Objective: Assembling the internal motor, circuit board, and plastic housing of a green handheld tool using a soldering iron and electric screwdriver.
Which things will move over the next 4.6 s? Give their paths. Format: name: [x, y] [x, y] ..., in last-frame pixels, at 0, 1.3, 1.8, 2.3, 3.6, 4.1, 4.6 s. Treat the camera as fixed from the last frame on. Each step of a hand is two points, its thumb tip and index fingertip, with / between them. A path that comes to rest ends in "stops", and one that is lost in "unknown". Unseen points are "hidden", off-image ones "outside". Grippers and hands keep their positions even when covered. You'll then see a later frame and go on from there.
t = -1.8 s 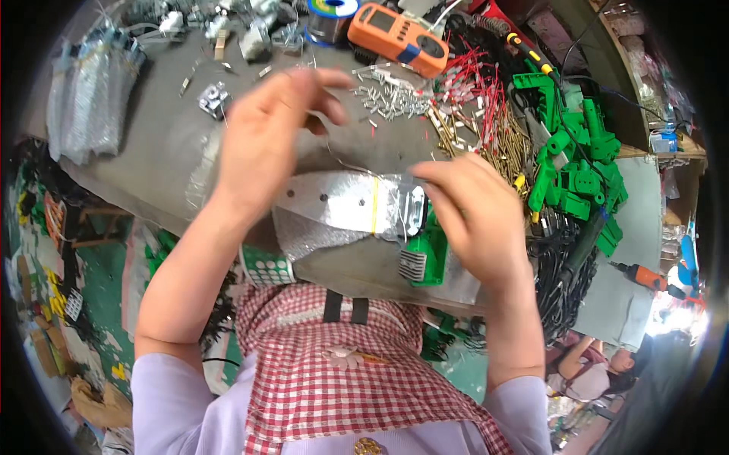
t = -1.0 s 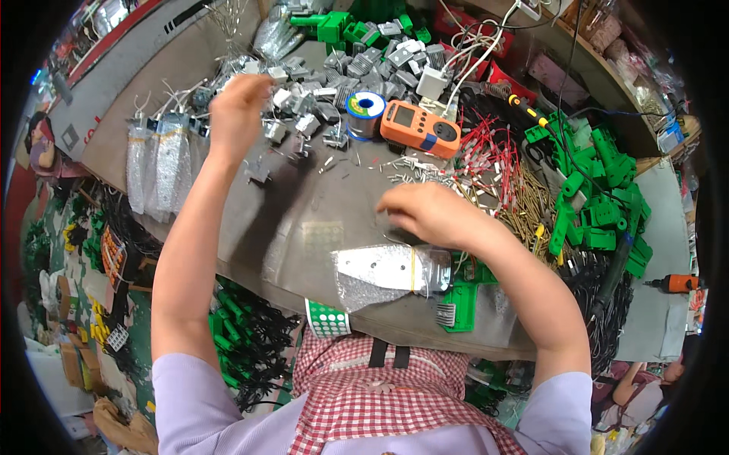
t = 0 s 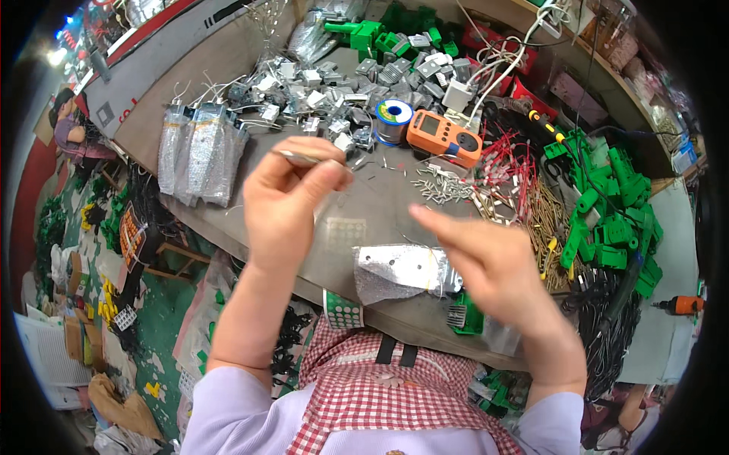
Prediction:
green plastic tool housing: [468, 314] [468, 314] [468, 314] [468, 314] [476, 269] [479, 266] [469, 274]
metal heating plate in bubble wrap: [408, 268] [423, 266] [415, 267] [416, 269] [410, 261] stops
small metal and ceramic thermostat switch: [303, 157] hidden hidden hidden [486, 315] [467, 304] [465, 307]
thin solder wire strand: hidden hidden hidden hidden hidden [375, 220] [386, 278]
left hand: [333, 171]/[330, 162] [412, 288]/[430, 258] [408, 291]/[443, 244] [412, 289]/[441, 238] [452, 330]/[480, 278] [444, 329]/[492, 270] [365, 266]/[386, 260]
right hand: [450, 251]/[419, 212] [506, 320]/[503, 299] [506, 309]/[499, 289] [473, 312]/[473, 299] [482, 334]/[491, 307] [467, 314]/[476, 294] [471, 309]/[478, 293]

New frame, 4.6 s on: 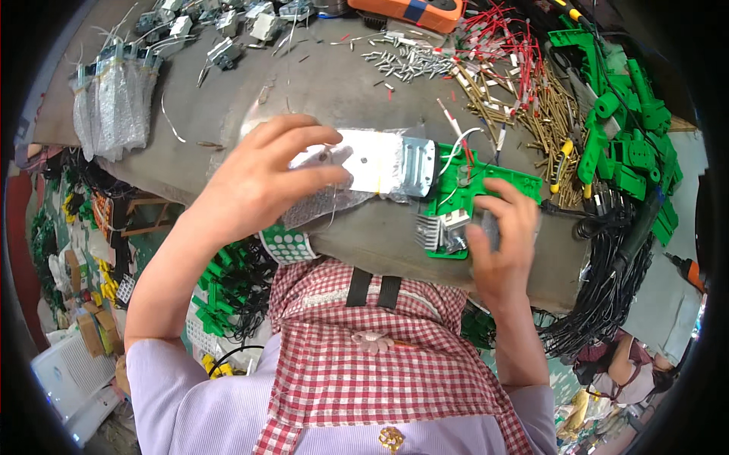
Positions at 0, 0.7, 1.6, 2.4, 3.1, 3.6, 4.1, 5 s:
black and yellow soldering iron: hidden [567, 5] [552, 68] [550, 63] [561, 67] [558, 66] [560, 63] [517, 42]
thin solder wire strand: [334, 193] hidden [461, 121] [458, 122] [482, 113] [478, 112] [433, 99] [432, 104]
left hand: [304, 180]/[331, 168] [403, 135]/[413, 117] [440, 109]/[446, 93] [434, 113]/[446, 94] [467, 105]/[470, 91] [462, 101]/[468, 89] [422, 93]/[421, 81] [415, 100]/[412, 88]
right hand: [462, 231]/[471, 209] [527, 69]/[519, 66] [564, 39]/[553, 43] [560, 34]/[548, 38] [573, 52]/[568, 62] [569, 50]/[562, 59] [575, 48]/[566, 57] [533, 19]/[526, 31]

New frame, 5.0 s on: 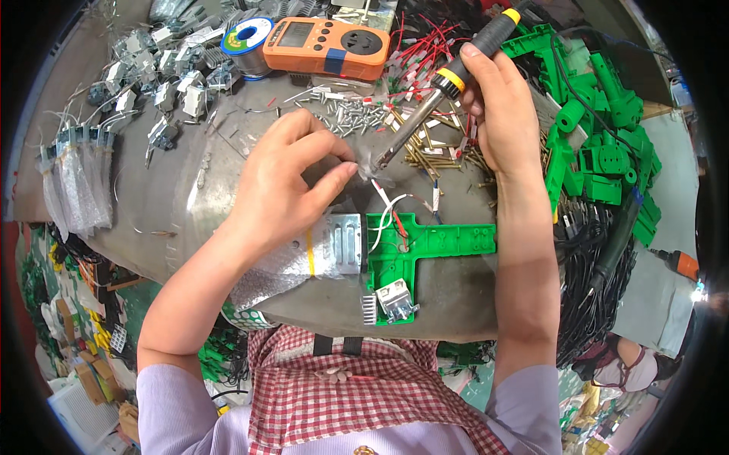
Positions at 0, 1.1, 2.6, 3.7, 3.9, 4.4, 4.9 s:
black and yellow soldering iron: [449, 82] [485, 199] [484, 203] [492, 208] [496, 201] stops
thin solder wire strand: [362, 169] [365, 283] [265, 179] stops
left hand: [344, 169]/[338, 157] [342, 289]/[344, 278] [366, 261]/[377, 248] [369, 279]/[379, 268] stops
right hand: [469, 45]/[463, 60] [515, 173]/[497, 168] [513, 179]/[499, 174] [521, 185]/[508, 185] [523, 181]/[510, 182] [517, 177]/[506, 182] [516, 178]/[504, 181]

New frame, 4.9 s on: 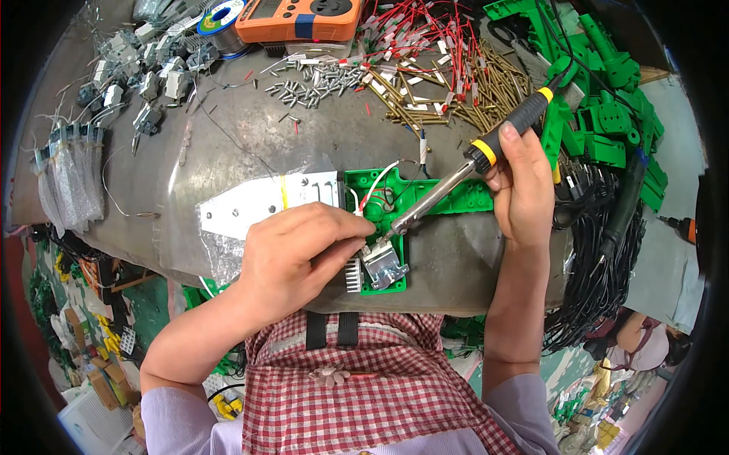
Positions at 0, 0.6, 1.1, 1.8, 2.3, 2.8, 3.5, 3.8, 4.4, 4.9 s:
black and yellow soldering iron: [483, 154] [483, 154] [482, 154] [482, 155] [484, 154] [484, 154] [482, 154] [474, 156] [466, 158] [475, 154]
left hand: [354, 244]/[363, 230] [353, 243]/[363, 228] [353, 244]/[364, 224] [329, 252]/[344, 227] [325, 245]/[340, 235] [326, 264]/[351, 238] [343, 245]/[350, 218] [400, 140]/[398, 124] [399, 147]/[415, 148] [348, 225]/[361, 212]

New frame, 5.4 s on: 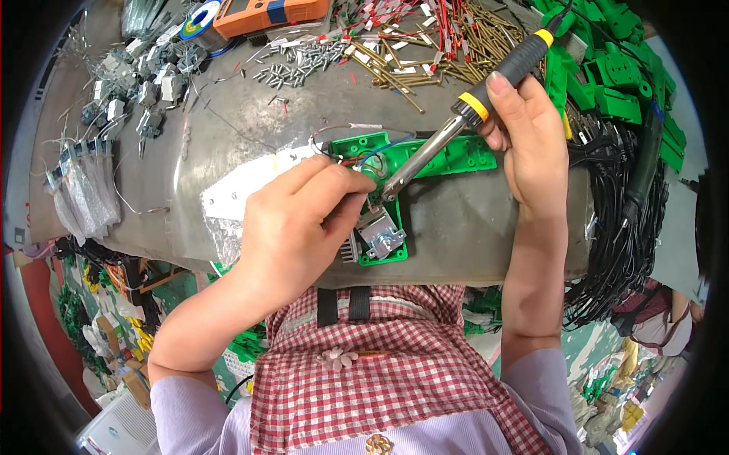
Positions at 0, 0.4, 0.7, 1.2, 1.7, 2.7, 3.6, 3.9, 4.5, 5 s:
black and yellow soldering iron: [472, 107] [473, 107] [470, 108] [476, 111] [564, 17] outside outside outside hidden hidden
right hand: [493, 77]/[481, 87] [496, 75]/[484, 87] [488, 80]/[480, 92] [492, 85]/[485, 95] [580, 26]/[568, 24] [373, 147]/[372, 135] [367, 115]/[369, 113] [372, 113]/[373, 106] [372, 118]/[371, 104] [371, 151]/[390, 136]

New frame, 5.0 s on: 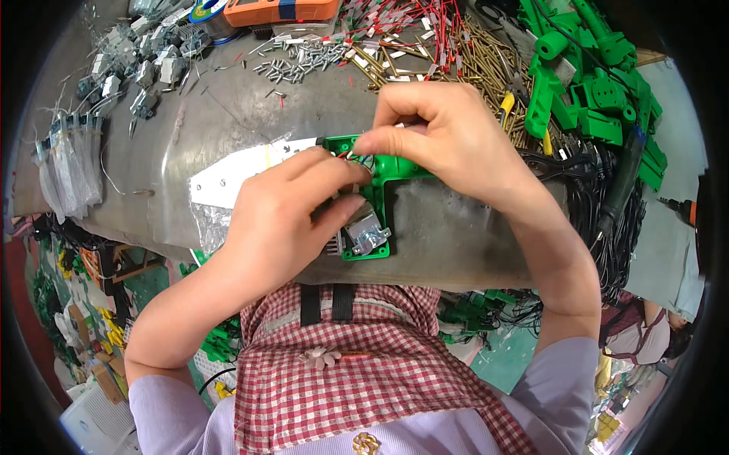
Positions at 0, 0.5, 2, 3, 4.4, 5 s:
green plastic tool housing: [376, 173] [376, 173] [376, 173] [376, 173] [376, 173] [383, 188]
black power cord: hidden hidden [478, 147] [478, 147] [480, 192] [481, 210]
left hand: [344, 197]/[346, 183] [359, 162]/[352, 149] [323, 222]/[333, 213] [327, 202]/[333, 192] [392, 268]/[439, 236] [380, 270]/[421, 210]
right hand: [364, 149]/[382, 137] [402, 143]/[403, 137] [353, 263]/[371, 210] [349, 262]/[371, 212] [487, 195]/[491, 178] [487, 209]/[489, 191]

